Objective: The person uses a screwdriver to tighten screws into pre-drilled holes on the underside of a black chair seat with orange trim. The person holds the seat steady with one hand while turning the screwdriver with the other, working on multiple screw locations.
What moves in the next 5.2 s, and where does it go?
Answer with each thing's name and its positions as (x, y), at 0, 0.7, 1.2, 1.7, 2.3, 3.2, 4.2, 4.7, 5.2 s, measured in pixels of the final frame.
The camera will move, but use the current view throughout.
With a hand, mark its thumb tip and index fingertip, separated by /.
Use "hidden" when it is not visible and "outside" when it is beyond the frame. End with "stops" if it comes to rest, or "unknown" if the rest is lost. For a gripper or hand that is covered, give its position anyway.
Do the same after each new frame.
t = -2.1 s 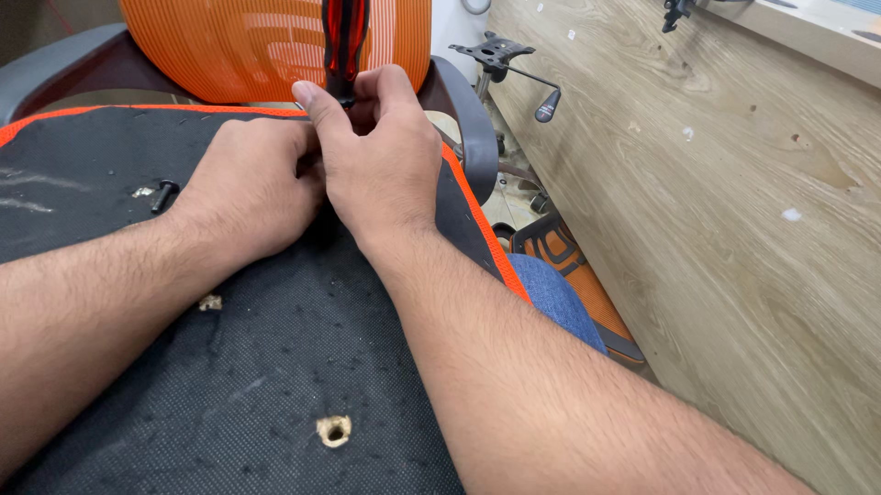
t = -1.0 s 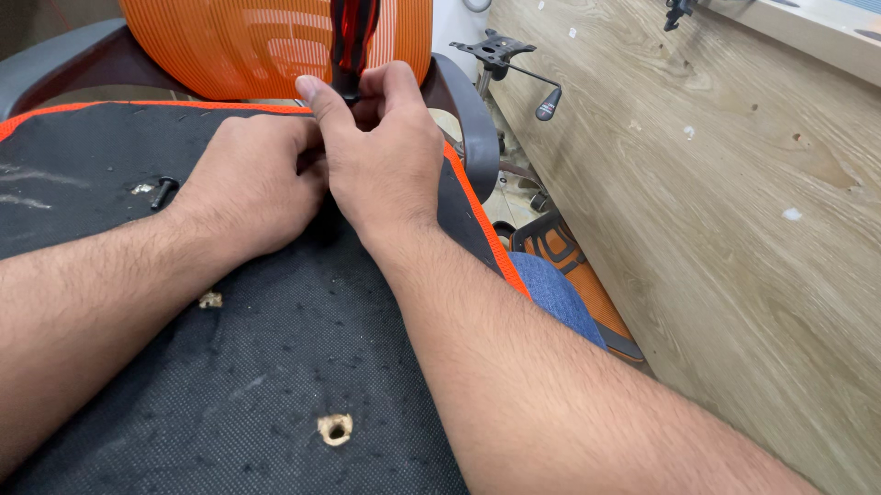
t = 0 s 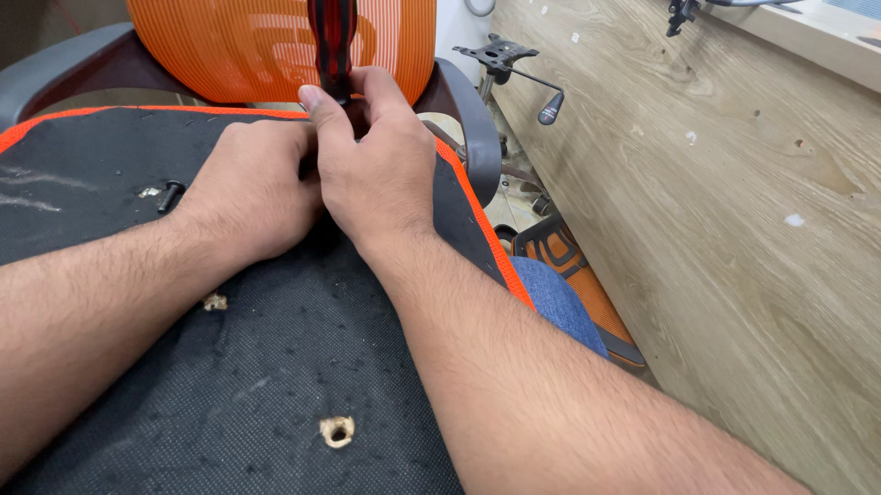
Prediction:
red and black screwdriver: (336, 84) (338, 83) (341, 87) (345, 88) (347, 85) (358, 78) stops
black screw: (171, 197) (171, 197) (171, 197) (171, 197) (171, 197) hidden (152, 201) (117, 185) (31, 153)
left hand: (332, 174)/(328, 164) (331, 175)/(331, 160) (329, 176)/(325, 166) (328, 165)/(331, 158) (328, 179)/(324, 164) (308, 178)/(323, 161) (161, 192)/(163, 182) (125, 206)/(110, 184) (25, 127)/(20, 116)
right hand: (305, 87)/(332, 86) (313, 84)/(334, 82) (310, 94)/(343, 106) (317, 95)/(357, 104) (314, 88)/(339, 91) (329, 84)/(339, 90) (330, 85)/(338, 84) (324, 82)/(339, 81) (330, 83)/(338, 91)

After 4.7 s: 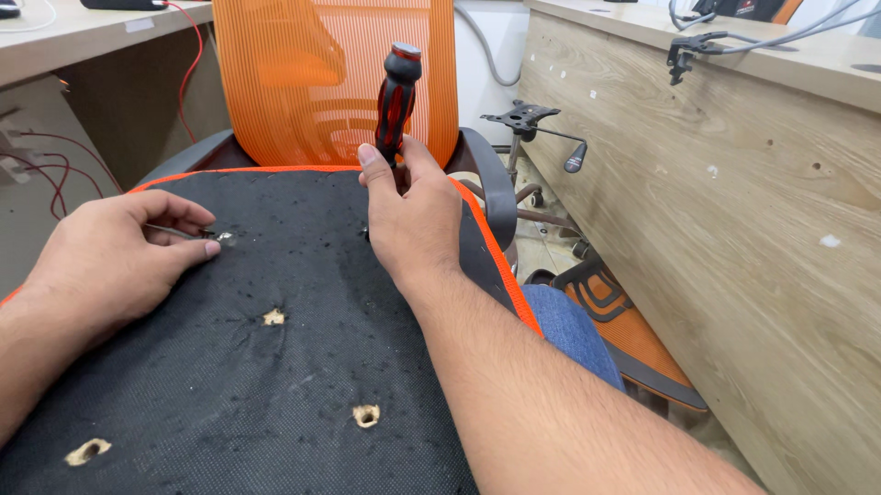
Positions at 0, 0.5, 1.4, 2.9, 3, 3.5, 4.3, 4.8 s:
red and black screwdriver: (388, 142) (391, 142) (395, 131) (392, 131) (392, 129) (391, 128) (373, 124) (338, 110)
black screw: (208, 235) (155, 213) (226, 229) (219, 238) stops
left hand: (208, 253)/(198, 236) (147, 196)/(144, 188) (222, 218)/(202, 201) (221, 225)/(212, 204) (222, 225)/(212, 203) (220, 224)/(209, 205) (221, 226)/(213, 207) (225, 230)/(215, 212)
right hand: (363, 149)/(375, 147) (367, 149)/(374, 155) (371, 140)/(375, 153) (366, 134)/(376, 140) (365, 139)/(376, 145) (365, 138)/(375, 146) (346, 136)/(362, 130) (333, 130)/(342, 108)

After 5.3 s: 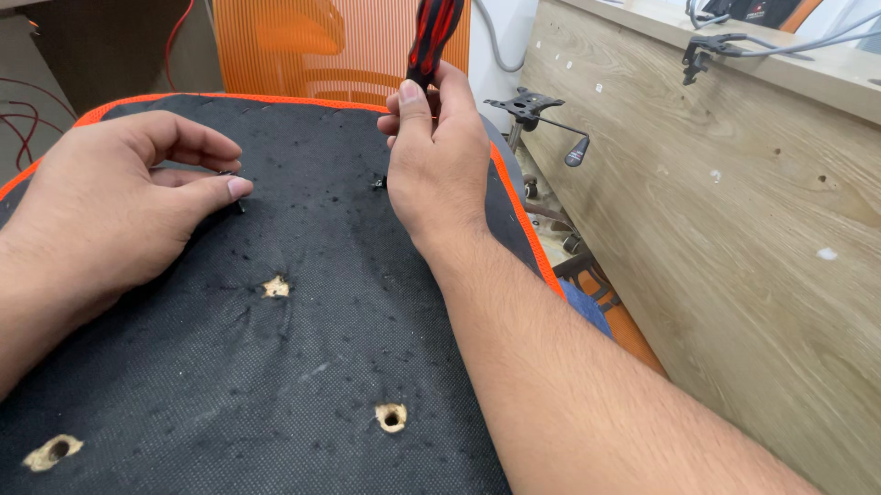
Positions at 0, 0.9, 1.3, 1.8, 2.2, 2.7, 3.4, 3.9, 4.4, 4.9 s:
red and black screwdriver: (418, 74) (408, 79) (401, 80) (391, 72) (403, 74) (412, 69) (386, 68) (396, 84) (412, 86) (395, 89)
black screw: (240, 202) (236, 185) hidden hidden hidden hidden hidden hidden hidden hidden
left hand: (236, 190)/(228, 168) (249, 162)/(269, 145) (349, 152)/(348, 169) (372, 199)/(364, 191) (384, 204)/(368, 200) (386, 211)/(370, 203) (389, 207)/(369, 207) (370, 172)/(374, 174) (393, 155)/(390, 155) (386, 160)/(380, 164)
right hand: (410, 85)/(409, 64) (383, 93)/(400, 85) (375, 86)/(390, 75) (392, 85)/(392, 76) (388, 77)/(398, 65) (411, 76)/(409, 64) (387, 83)/(399, 82) (383, 105)/(398, 84) (389, 107)/(392, 127) (381, 117)/(389, 131)

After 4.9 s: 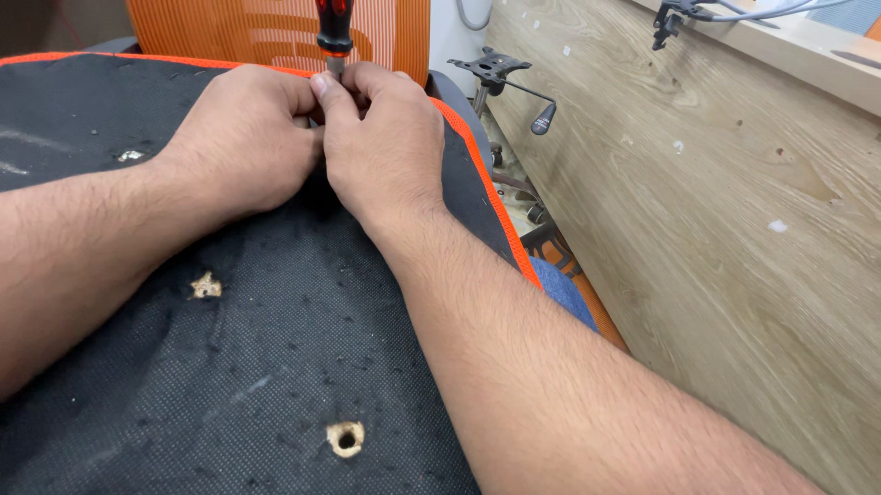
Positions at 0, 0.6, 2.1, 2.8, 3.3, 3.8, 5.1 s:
red and black screwdriver: (335, 43) (350, 42) (347, 39) (344, 41) (356, 43) (341, 48) (343, 43)
left hand: (329, 127)/(324, 132) (335, 129)/(337, 140) (328, 144)/(324, 145) (335, 154)/(318, 167) (332, 157)/(312, 172) (333, 152)/(310, 172) (329, 152)/(315, 161)
right hand: (319, 76)/(331, 94) (343, 85)/(352, 55) (334, 92)/(337, 87) (330, 94)/(344, 91) (334, 97)/(350, 95) (328, 98)/(350, 96) (330, 103)/(341, 107)

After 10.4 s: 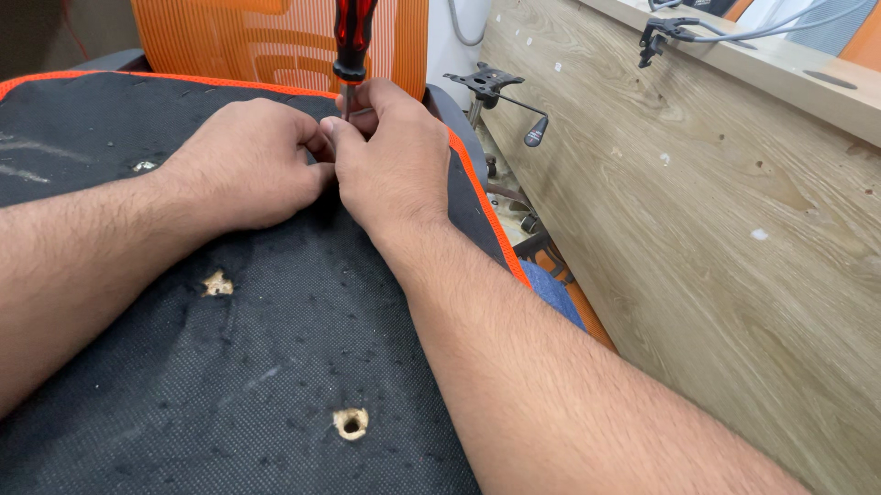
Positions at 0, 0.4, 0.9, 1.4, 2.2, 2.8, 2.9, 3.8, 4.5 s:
red and black screwdriver: (350, 70) (389, 73) (401, 79) (404, 82) (400, 83) (363, 58) (364, 46) (414, 59) (420, 78)
black chair seat with orange trim: (256, 289) (256, 289) (256, 289) (256, 289) (256, 289) (272, 276) (271, 277) (255, 294) (257, 286)
left hand: (326, 167)/(314, 171) (334, 175)/(320, 181) (347, 180)/(310, 192) (341, 181)/(323, 184) (342, 180)/(327, 182) (335, 164)/(322, 182) (336, 165)/(323, 177) (342, 169)/(313, 192) (352, 167)/(309, 185)
right hand: (335, 122)/(350, 110) (362, 118)/(373, 103) (370, 122)/(380, 117) (379, 127)/(389, 122) (375, 126)/(386, 115) (344, 105)/(354, 101) (345, 92)/(352, 92) (383, 90)/(383, 94) (385, 105)/(385, 110)

